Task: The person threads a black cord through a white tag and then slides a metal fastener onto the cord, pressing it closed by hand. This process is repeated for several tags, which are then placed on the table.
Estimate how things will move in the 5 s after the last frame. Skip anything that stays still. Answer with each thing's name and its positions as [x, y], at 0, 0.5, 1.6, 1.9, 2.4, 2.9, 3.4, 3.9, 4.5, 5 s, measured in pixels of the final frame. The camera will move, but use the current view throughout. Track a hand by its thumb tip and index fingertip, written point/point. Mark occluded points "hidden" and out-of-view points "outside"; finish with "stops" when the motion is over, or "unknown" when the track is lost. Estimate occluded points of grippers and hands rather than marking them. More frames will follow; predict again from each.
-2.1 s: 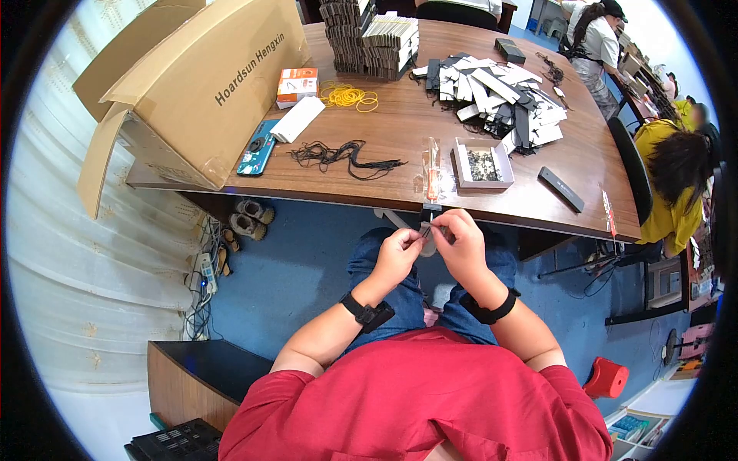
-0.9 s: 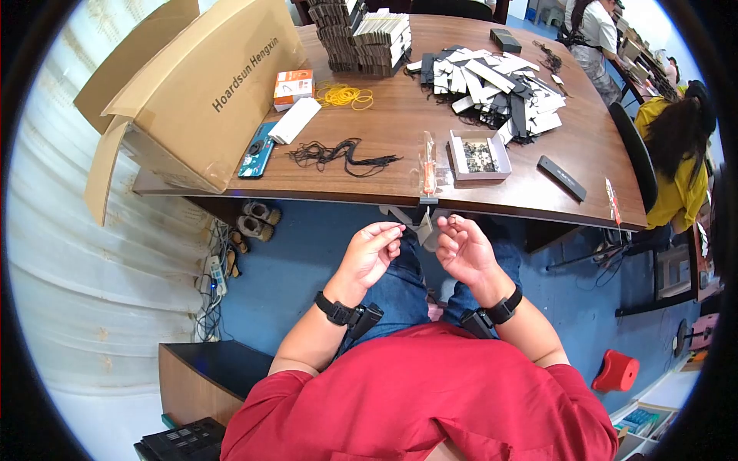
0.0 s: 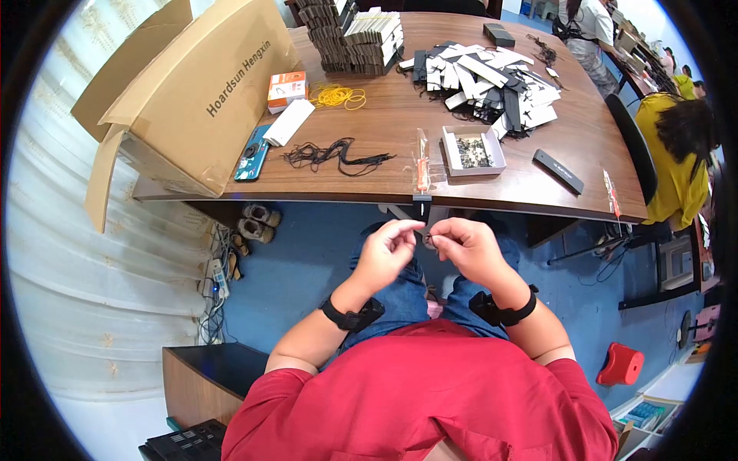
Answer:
black and white hang tag: [424, 242] [413, 240] [486, 94] stops
translucent white tag: [288, 122] [288, 122] [288, 122] [288, 122] [289, 122] [284, 124] [355, 151] [427, 240] [426, 236] [421, 211]
black cord: [424, 236] [447, 226] hidden hidden hidden hidden hidden hidden hidden hidden
left hand: [412, 252]/[420, 226] [418, 242]/[421, 231] [340, 190]/[335, 177] [309, 167]/[305, 163] [282, 141]/[270, 136] [272, 139]/[271, 140] [317, 174]/[314, 173] [409, 217]/[411, 208] [416, 217]/[419, 206] [369, 176]/[366, 172]
right hand: [433, 241]/[431, 241] [489, 212]/[490, 210] [524, 119]/[533, 107] [524, 170]/[531, 151] [521, 175]/[519, 163] [520, 176]/[517, 167] [506, 191]/[511, 176] [429, 232]/[431, 231] [427, 227]/[430, 228] [431, 236]/[435, 232]

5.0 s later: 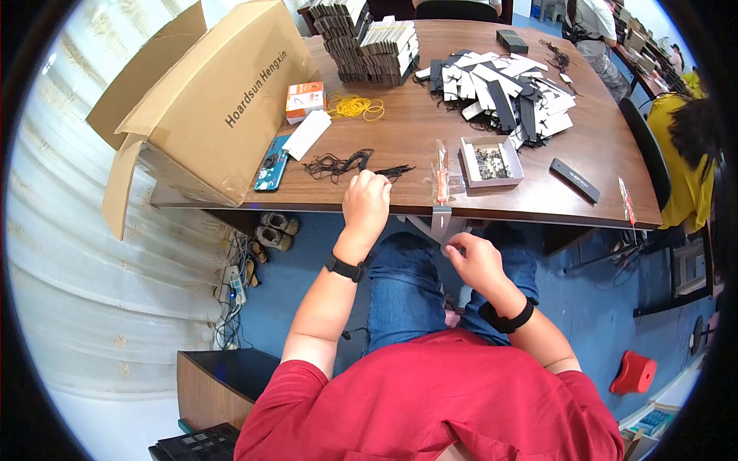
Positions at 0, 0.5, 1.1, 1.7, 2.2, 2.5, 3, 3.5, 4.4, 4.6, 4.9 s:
black cord: hidden [395, 207] [427, 220] [446, 239] [462, 255] [460, 240] [456, 273] [453, 262] [446, 239] [445, 235] [439, 236]
small metal fastener: hidden hidden hidden hidden hidden hidden hidden [502, 149] [451, 234] [447, 232] [440, 234]
left hand: [389, 188]/[386, 184] [337, 148]/[338, 150] [406, 203]/[406, 198] [387, 178]/[388, 166] [460, 258]/[465, 249] [452, 255]/[455, 257] [451, 258]/[452, 259] [443, 237]/[442, 236] [444, 245]/[444, 239] [443, 241]/[444, 234] [436, 240]/[436, 236]
right hand: [450, 247]/[454, 243] [446, 253]/[445, 243] [448, 240]/[441, 240] [507, 285]/[500, 283] [463, 266]/[462, 249] [472, 230]/[467, 220] [488, 165]/[492, 165] [502, 154]/[504, 152] [462, 229]/[463, 234] [456, 228]/[455, 234] [443, 238]/[444, 237]

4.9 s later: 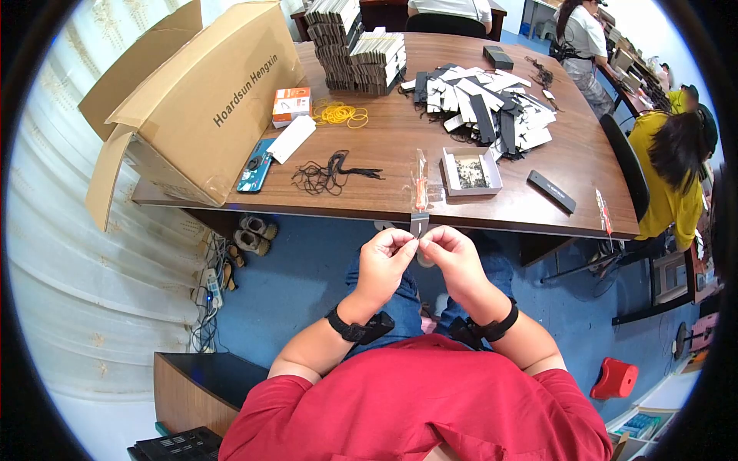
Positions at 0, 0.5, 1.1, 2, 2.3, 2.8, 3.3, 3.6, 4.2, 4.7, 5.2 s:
black cord: [417, 241] [413, 243] [383, 247] hidden hidden [437, 257] [440, 257] [442, 249] [442, 250] [434, 260] [438, 253]
small metal fastener: [419, 239] [413, 238] [323, 204] hidden hidden hidden hidden hidden hidden hidden hidden
left hand: [415, 244]/[414, 240] [409, 242]/[410, 242] [318, 211]/[320, 207] [303, 213]/[305, 209] [399, 236]/[398, 232] [435, 256]/[435, 252] [438, 258]/[437, 255] [433, 252]/[432, 251] [435, 253]/[436, 252] stops
right hand: [422, 242]/[422, 242] [416, 256]/[413, 244] [445, 276]/[438, 281] [464, 278]/[462, 274] [445, 278]/[441, 270] [448, 256]/[446, 243] [447, 254]/[443, 247] [450, 257]/[449, 235] [453, 248]/[457, 242] [442, 269]/[446, 266] [447, 261]/[450, 259]

